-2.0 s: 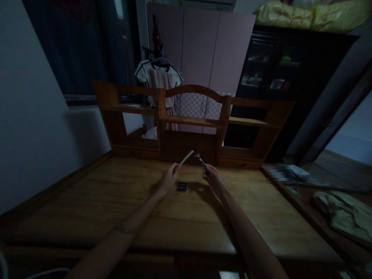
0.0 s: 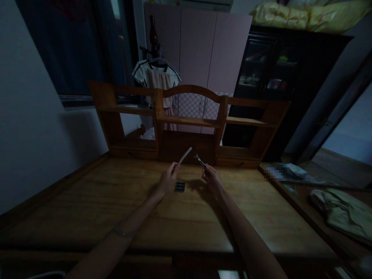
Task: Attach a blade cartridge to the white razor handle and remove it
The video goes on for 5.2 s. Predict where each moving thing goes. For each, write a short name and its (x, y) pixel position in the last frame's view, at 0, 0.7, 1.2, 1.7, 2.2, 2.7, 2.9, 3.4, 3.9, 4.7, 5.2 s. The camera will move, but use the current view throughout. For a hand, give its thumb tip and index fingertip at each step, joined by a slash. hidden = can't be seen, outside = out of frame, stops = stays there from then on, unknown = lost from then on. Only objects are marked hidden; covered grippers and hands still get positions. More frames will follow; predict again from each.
white toothbrush: (184, 157) (166, 179) (157, 207) stops
silver and black razor handle: (201, 163) (211, 164) (207, 169) stops
left hand: (179, 168)/(180, 169) (167, 181)/(166, 184) (169, 192)/(160, 198) (181, 190)/(184, 188) (180, 190)/(182, 185) stops
right hand: (207, 167)/(205, 167) (215, 166)/(213, 167) (213, 170)/(210, 172) stops

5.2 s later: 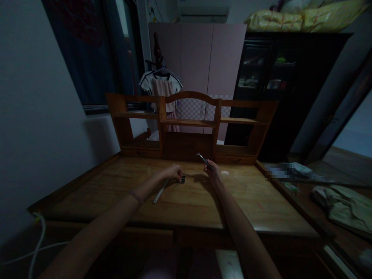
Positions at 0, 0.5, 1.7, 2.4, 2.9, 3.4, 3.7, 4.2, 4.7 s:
silver and black razor handle: (204, 161) (204, 161) (195, 164) (195, 163) (197, 167) (192, 171) stops
left hand: (180, 181)/(181, 179) (183, 178)/(182, 178) (188, 167)/(188, 170) (187, 170)/(190, 169) (183, 165)/(185, 165) stops
right hand: (209, 161)/(207, 163) (209, 161)/(207, 162) (191, 166)/(192, 168) (192, 164)/(190, 167) (199, 159)/(197, 171) (192, 165)/(192, 175) stops

